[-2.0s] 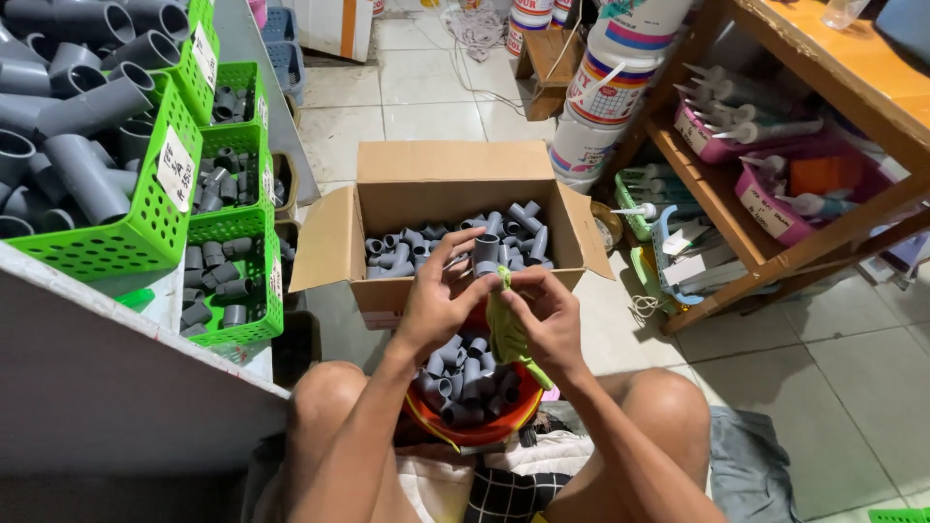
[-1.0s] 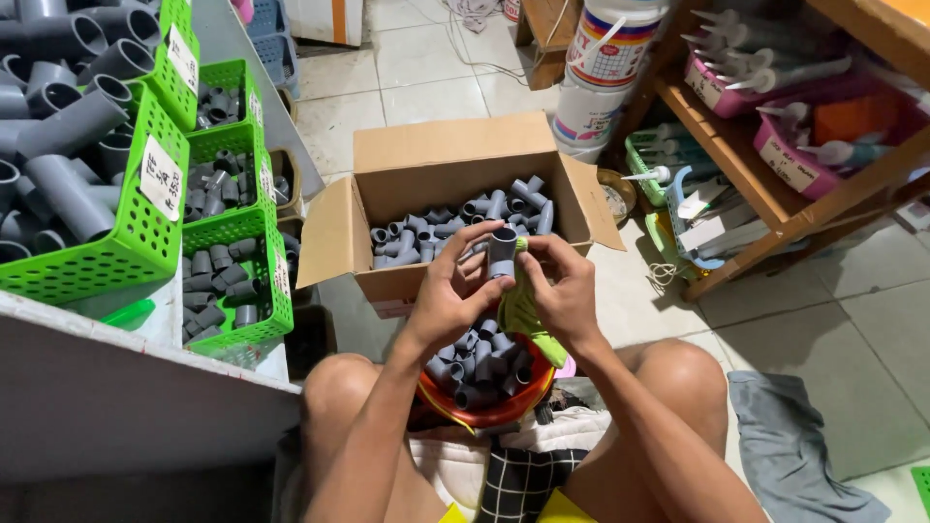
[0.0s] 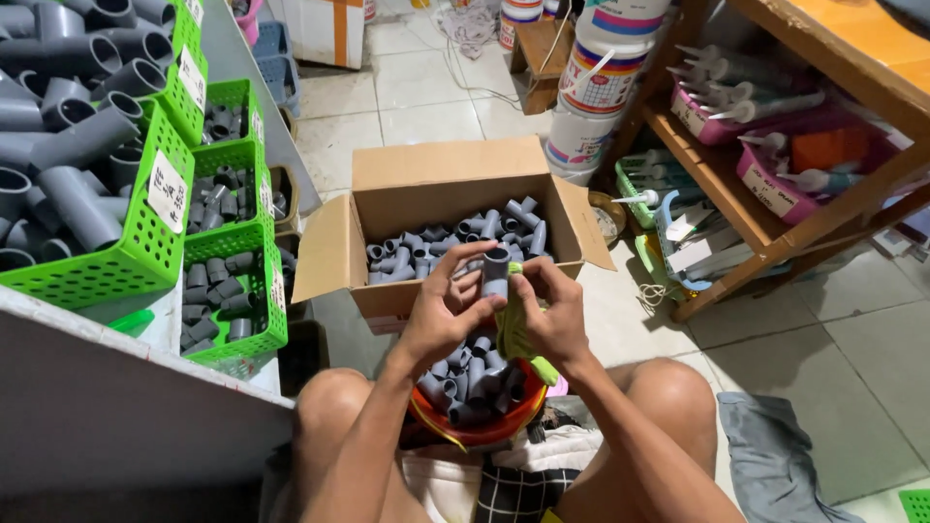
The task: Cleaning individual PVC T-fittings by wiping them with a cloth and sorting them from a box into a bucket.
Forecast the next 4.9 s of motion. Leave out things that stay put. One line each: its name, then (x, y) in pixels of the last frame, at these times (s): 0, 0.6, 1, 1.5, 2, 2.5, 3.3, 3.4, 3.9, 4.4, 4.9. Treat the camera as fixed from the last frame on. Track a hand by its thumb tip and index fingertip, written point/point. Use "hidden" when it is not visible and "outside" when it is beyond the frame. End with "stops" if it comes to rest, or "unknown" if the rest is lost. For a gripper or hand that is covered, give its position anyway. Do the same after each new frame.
gray PVC T-fitting: (496, 273) (488, 264) (488, 266) (488, 262) (490, 261) (500, 286) (491, 272) (493, 281) (505, 291) (491, 269) (466, 249)
lime green cloth: (517, 325) (513, 326) (509, 329) (505, 333) (524, 325) (534, 336) (524, 323) (523, 327) (524, 338) (519, 333) (494, 312)
left hand: (511, 303)/(498, 245) (496, 289)/(484, 237) (501, 294)/(487, 238) (497, 287)/(482, 231) (500, 288)/(484, 236) (510, 320)/(513, 261) (495, 306)/(498, 247) (494, 311)/(499, 254) (512, 313)/(513, 256) (509, 297)/(494, 242) (484, 269)/(461, 224)
right hand: (513, 278)/(507, 276) (506, 284)/(497, 290) (511, 278)/(502, 285) (500, 281)/(493, 290) (526, 272)/(523, 263) (519, 278)/(513, 256) (513, 272)/(510, 237) (509, 271)/(505, 235) (520, 283)/(510, 252) (505, 267)/(500, 245) (491, 263)/(488, 251)

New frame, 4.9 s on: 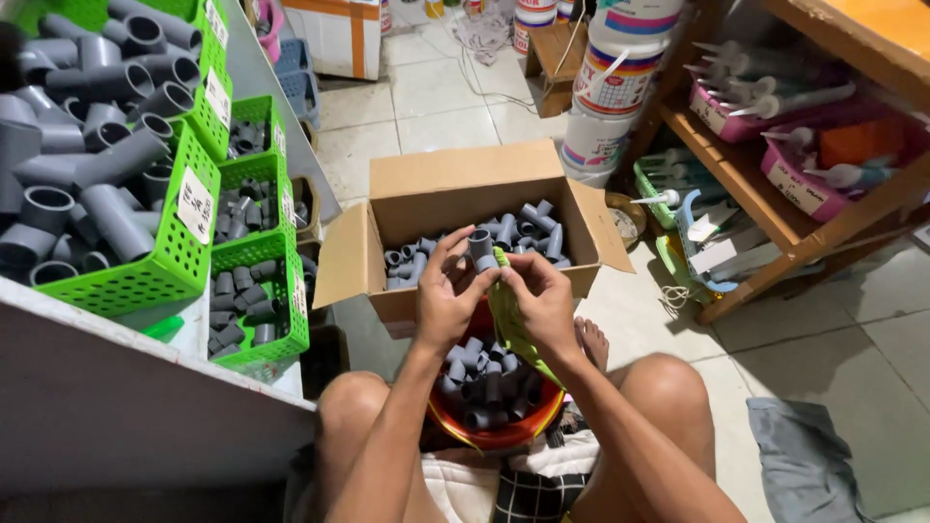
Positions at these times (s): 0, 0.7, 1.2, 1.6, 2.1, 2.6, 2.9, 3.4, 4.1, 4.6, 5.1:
gray PVC T-fitting: (481, 251) (476, 243) (491, 251) (500, 266) (505, 270) (493, 263) (495, 268) (484, 252) (487, 254) (506, 268) (525, 279)
lime green cloth: (510, 314) (507, 306) (517, 317) (526, 321) (534, 322) (523, 326) (524, 326) (516, 324) (516, 323) (530, 328) (542, 334)
left hand: (499, 271)/(476, 227) (496, 265)/(471, 224) (506, 270)/(480, 227) (517, 287)/(492, 236) (524, 299)/(503, 243) (513, 295)/(491, 235) (518, 299)/(495, 236) (504, 284)/(468, 247) (515, 284)/(486, 248) (521, 302)/(492, 264) (527, 314)/(507, 276)
right hand: (506, 265)/(503, 253) (506, 267)/(503, 255) (513, 258)/(510, 250) (517, 263)/(516, 252) (527, 278)/(528, 263) (523, 285)/(524, 270) (526, 282)/(526, 270) (519, 289)/(521, 277) (524, 282)/(523, 273) (534, 273)/(534, 264) (545, 265)/(543, 256)

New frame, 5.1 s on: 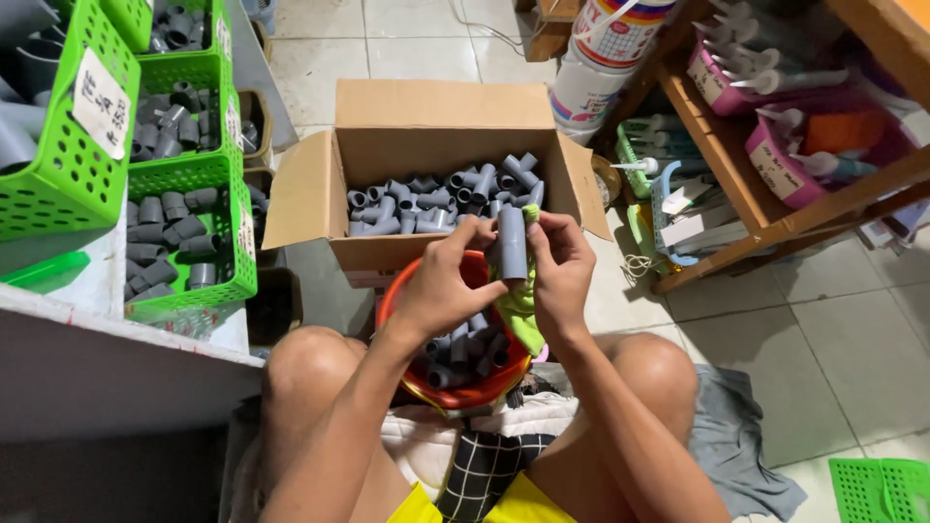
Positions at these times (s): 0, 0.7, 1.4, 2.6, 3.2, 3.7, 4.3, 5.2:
gray PVC T-fitting: (510, 243) (489, 231) (499, 229) (477, 229) (481, 235) (478, 216) (488, 225) (485, 232)
left hand: (510, 282)/(492, 238) (505, 273)/(482, 184) (506, 273)/(495, 186) (476, 253)/(475, 203) (489, 246)/(484, 218) (473, 262)/(479, 188) (491, 249)/(474, 211) (479, 269)/(492, 193)
right hand: (531, 228)/(530, 218) (519, 242)/(514, 223) (518, 235)/(518, 205) (498, 246)/(492, 210) (499, 259)/(493, 213) (496, 248)/(499, 210) stops

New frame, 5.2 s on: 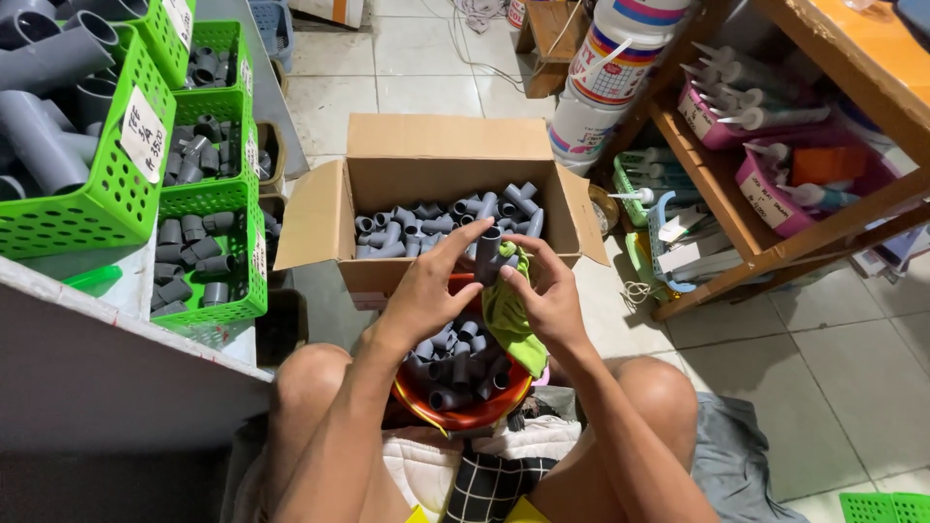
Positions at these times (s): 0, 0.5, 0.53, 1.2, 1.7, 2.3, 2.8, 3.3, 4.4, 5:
gray PVC T-fitting: (488, 254) (483, 260) (483, 259) (480, 250) (482, 259) (454, 226) (485, 247) (472, 240) (479, 246) (481, 246)
left hand: (483, 289)/(495, 218) (482, 251)/(487, 258) (484, 256)/(487, 254) (479, 265)/(477, 222) (476, 251)/(482, 240) (461, 245)/(442, 200) (480, 263)/(485, 209) (468, 255)/(469, 205) (475, 260)/(478, 208) (466, 237)/(466, 223)
right hand: (502, 269)/(505, 231) (497, 276)/(492, 241) (499, 275)/(495, 239) (496, 273)/(498, 231) (500, 271)/(501, 231) (495, 274)/(492, 245) (511, 262)/(512, 246) (503, 267)/(498, 249) (509, 263)/(509, 250) (500, 272)/(497, 251)

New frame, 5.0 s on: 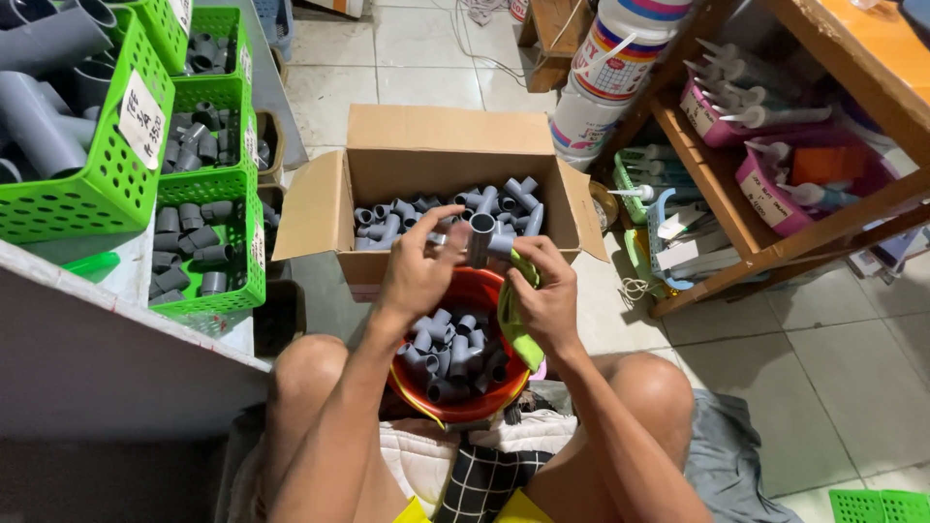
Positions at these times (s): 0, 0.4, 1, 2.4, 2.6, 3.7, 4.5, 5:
left hand: (470, 230)/(470, 216) (480, 237)/(492, 224) (465, 221)/(476, 260) (475, 232)/(483, 233) (483, 245)/(487, 235) (476, 254)/(480, 226) (475, 233)/(493, 226) (487, 257)/(492, 227)

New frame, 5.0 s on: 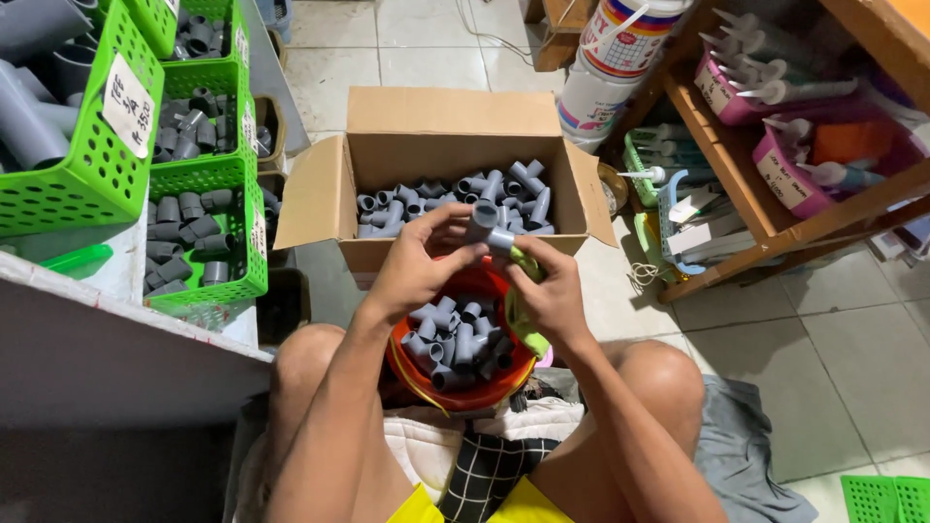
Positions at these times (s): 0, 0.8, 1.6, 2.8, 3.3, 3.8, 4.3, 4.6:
gray PVC T-fitting: (487, 230) (483, 229) (432, 190) (478, 241) (488, 232) (486, 241) (488, 239) (485, 230)
lime green cloth: (522, 308) (527, 309) (540, 283) (525, 306) stops
left hand: (485, 246)/(489, 215) (486, 249)/(481, 217) (450, 216)/(435, 193) (461, 244)/(480, 223) (468, 242)/(467, 219) (463, 237)/(464, 221) stops
right hand: (494, 259)/(489, 244) (501, 256)/(495, 239) (543, 227)/(532, 215) (501, 259)/(491, 248) (513, 264)/(501, 242) (503, 263)/(493, 248) stops

